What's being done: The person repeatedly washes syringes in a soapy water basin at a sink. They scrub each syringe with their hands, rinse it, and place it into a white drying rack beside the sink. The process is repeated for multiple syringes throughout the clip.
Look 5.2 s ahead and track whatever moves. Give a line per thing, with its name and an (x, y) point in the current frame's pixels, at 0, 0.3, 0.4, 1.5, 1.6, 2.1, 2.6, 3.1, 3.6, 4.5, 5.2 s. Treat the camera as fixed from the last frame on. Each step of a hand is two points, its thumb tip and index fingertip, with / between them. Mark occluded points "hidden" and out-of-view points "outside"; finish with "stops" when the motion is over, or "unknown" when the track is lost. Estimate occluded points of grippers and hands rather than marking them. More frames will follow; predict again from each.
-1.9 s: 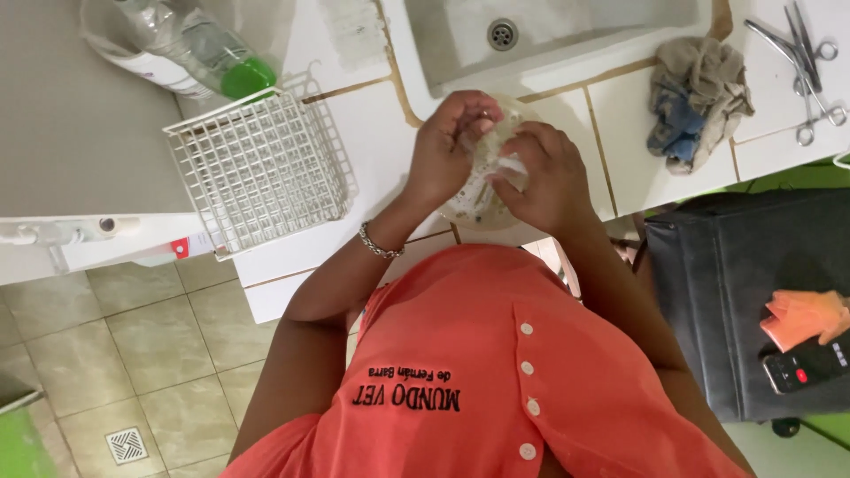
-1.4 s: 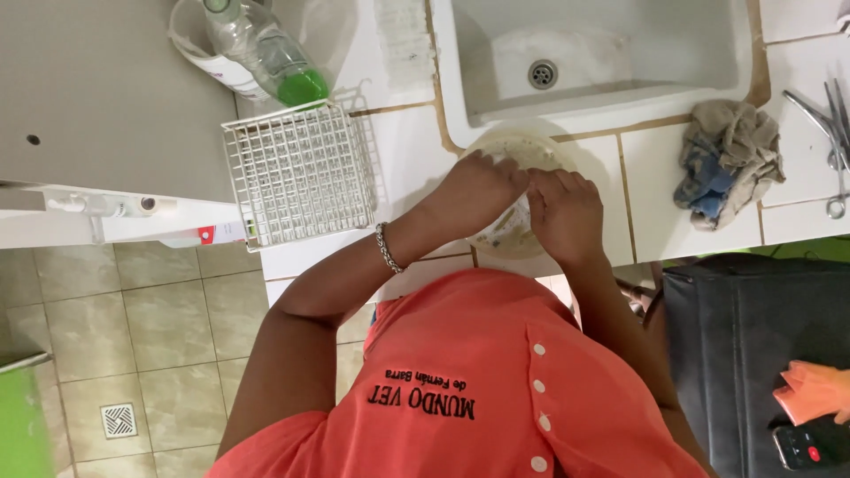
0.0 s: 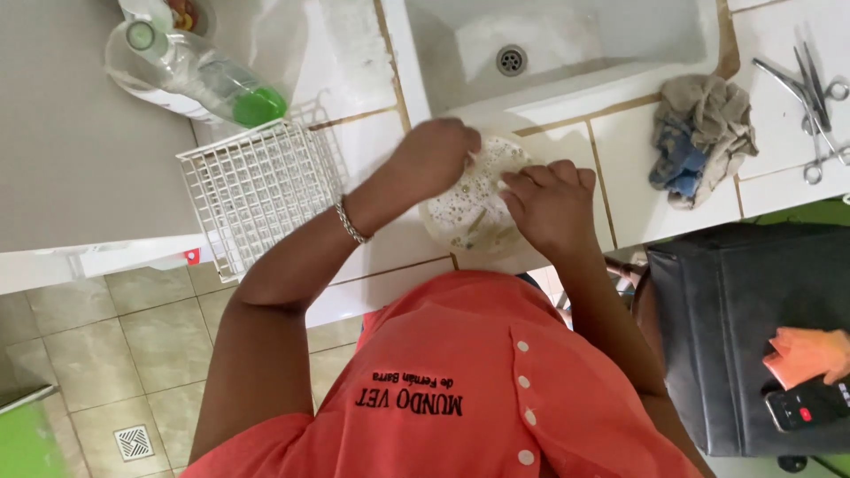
small clear syringe tube: hidden hidden hidden (455, 175) (460, 174) (462, 174) (490, 185) (484, 175) (491, 181) hidden hidden
left hand: (466, 155)/(472, 155) (460, 199)/(466, 192) (459, 192)/(464, 191) (455, 164)/(468, 158) (454, 161)/(467, 155) (461, 164)/(469, 163) (479, 179)/(494, 174) (461, 166)/(471, 164) (470, 175)/(484, 171) (502, 190)/(522, 163) (340, 2)/(350, 4)
right hand: (507, 191)/(508, 177) (505, 223)/(503, 211) (491, 236)/(491, 222) (538, 199)/(533, 191) (543, 200)/(537, 195) (542, 200)/(541, 197) (527, 201)/(523, 192) (535, 193)/(531, 195) (538, 194)/(532, 200) (530, 193)/(533, 194) (522, 201)/(520, 194)

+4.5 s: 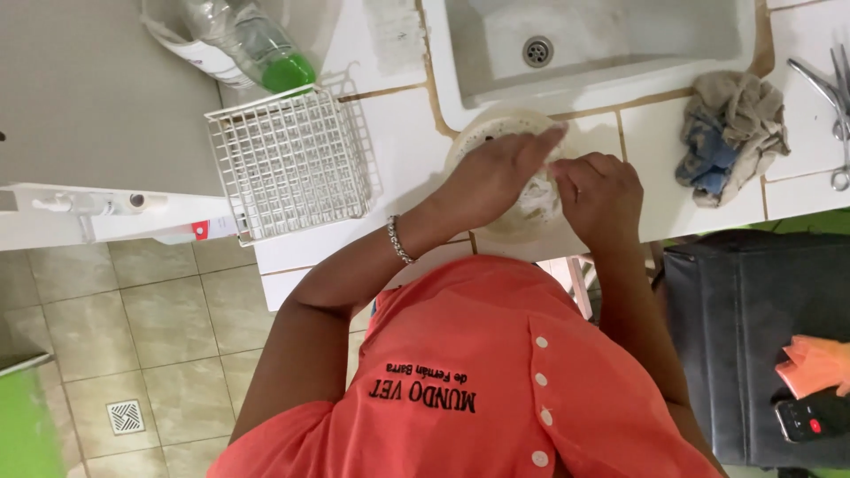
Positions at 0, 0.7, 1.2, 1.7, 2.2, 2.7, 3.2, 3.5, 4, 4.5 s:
thin wire tube brush: hidden hidden hidden hidden (570, 162) (546, 157) (541, 161) (535, 162) (543, 159) (552, 155)
left hand: (532, 159)/(556, 131) outside outside (482, 165)/(486, 167) (505, 158)/(505, 150) (506, 169)/(520, 114) (505, 169)/(522, 106) (503, 167)/(526, 109) (518, 172)/(519, 96) (505, 167)/(515, 169)
right hand: (556, 170)/(558, 171) (547, 177)/(545, 170) (540, 169)/(541, 172) (559, 173)/(560, 174) (606, 163)/(602, 166) (581, 160)/(573, 159) (574, 162)/(558, 160) (561, 159)/(548, 164) (541, 158)/(526, 166) (583, 148)/(570, 151)

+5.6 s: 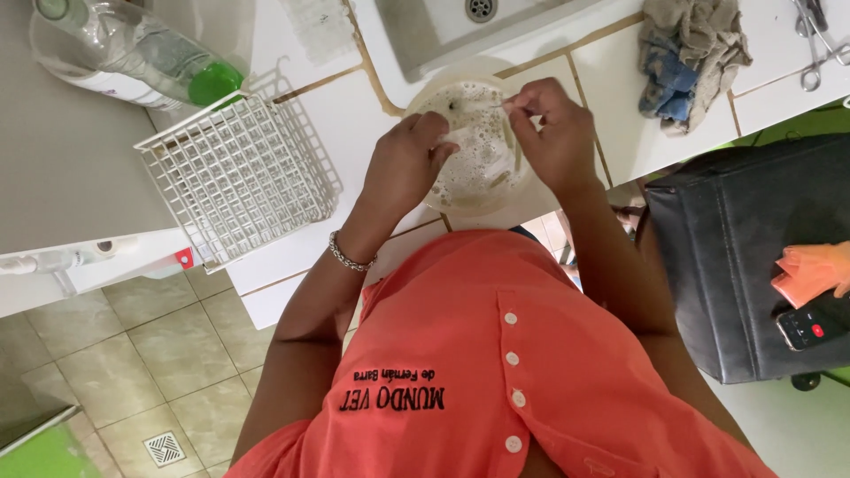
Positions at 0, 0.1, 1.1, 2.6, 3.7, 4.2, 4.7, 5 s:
white gauze wad: hidden hidden (471, 122) hidden (502, 133) (496, 126) (494, 131) (490, 139)
small clear syringe tube: (450, 137) (436, 137) (456, 135) hidden (469, 130) (483, 131) hidden hidden
left hand: (450, 147)/(438, 141) (447, 145)/(442, 131) (470, 134)/(472, 125) (425, 133)/(435, 92) (475, 134)/(478, 118) (486, 136)/(487, 119) (436, 98)/(439, 79) (286, 5)/outside
right hand: (511, 106)/(518, 104) (501, 120)/(505, 116) (480, 127)/(471, 107) (488, 156)/(481, 156) (483, 132)/(488, 122) (493, 126)/(497, 117) (503, 120)/(511, 105) (497, 143)/(499, 129)

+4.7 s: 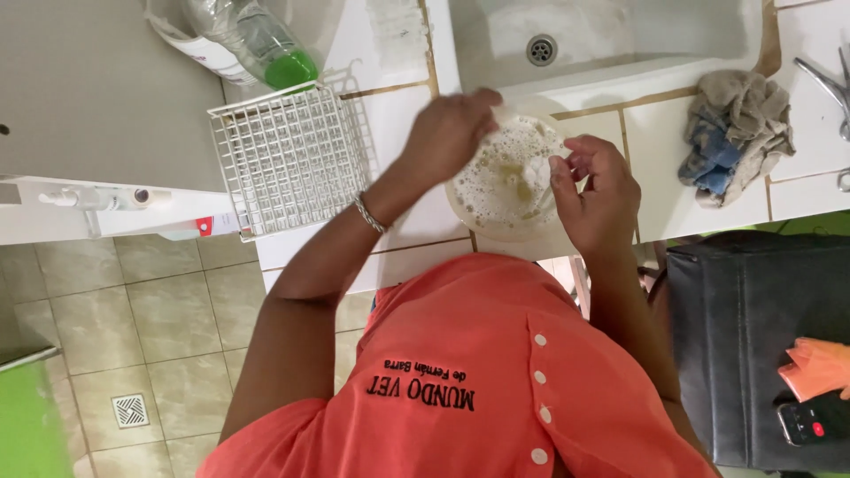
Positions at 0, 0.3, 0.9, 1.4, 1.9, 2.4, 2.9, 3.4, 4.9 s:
thin wire tube brush: hidden hidden hidden hidden hidden (571, 172) (601, 163) (589, 158) (565, 156)
white gauze wad: (550, 166) (540, 173) (540, 170) (533, 179) hidden hidden hidden hidden hidden
small clear syringe tube: hidden hidden hidden hidden hidden hidden (536, 148) (513, 153) (531, 159)
left hand: (496, 126)/(503, 110) (373, 16)/(387, 10) (423, 21)/(419, 18) (493, 163)/(507, 148) (504, 151)/(510, 147) (539, 151)/(543, 152) (516, 151)/(519, 149) (516, 157)/(518, 147) (529, 165)/(534, 152)
right hand: (560, 158)/(571, 146) (547, 178)/(551, 166) (554, 171)/(556, 158) (543, 197)/(553, 179) (557, 163)/(565, 141) (587, 174)/(585, 172) (633, 171)/(633, 162) (641, 164)/(639, 159) (591, 151)/(584, 145)

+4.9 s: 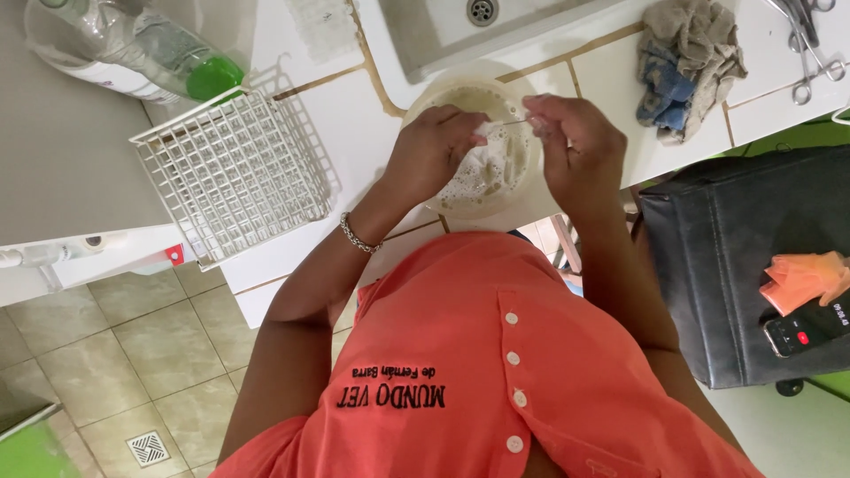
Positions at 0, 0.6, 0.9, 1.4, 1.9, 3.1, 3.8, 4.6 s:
white gauze wad: hidden hidden hidden (474, 140) (487, 127) (467, 125) hidden hidden
small clear syringe tube: (482, 130) (437, 121) (440, 113) (452, 156) (471, 142) hidden hidden hidden
left hand: (481, 137)/(484, 122) (437, 124)/(436, 111) (426, 123)/(438, 99) (457, 137)/(468, 136) (467, 131)/(472, 139) (437, 132)/(437, 120) (307, 7)/(307, 1) (432, 135)/(435, 125)
right hand: (537, 112)/(530, 107) (496, 136)/(501, 135) (477, 157)/(472, 150) (484, 118)/(475, 115) (487, 129)/(483, 121) (489, 130)/(478, 112) (470, 141)/(461, 133) (479, 119)/(478, 118)

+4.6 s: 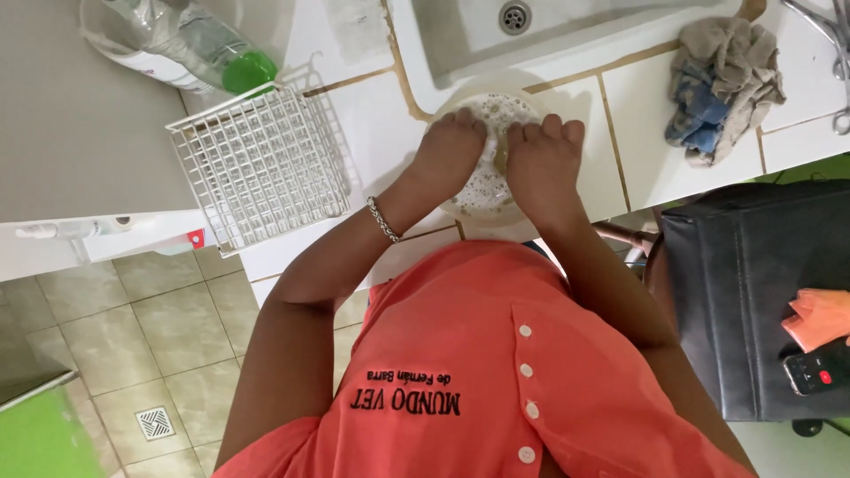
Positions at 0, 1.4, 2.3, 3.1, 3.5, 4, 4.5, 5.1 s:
thin wire tube brush: hidden (557, 125) (516, 146) (517, 146) (513, 146) (513, 146) (523, 129) hidden
small clear syringe tube: hidden (471, 146) (481, 150) (486, 151) (489, 151) (490, 152) (472, 167) (463, 153)
left hand: (467, 148)/(471, 139) (478, 159)/(483, 147) (468, 157)/(485, 104) (473, 158)/(490, 106) (472, 160)/(491, 111) (483, 160)/(497, 117) (470, 149)/(481, 146) (462, 163)/(473, 141)
right hand: (517, 137)/(515, 135) (616, 121)/(621, 112) (564, 139)/(554, 129) (556, 134)/(546, 120) (545, 137)/(538, 125) (541, 137)/(534, 126) (550, 134)/(548, 134) (477, 166)/(472, 136)

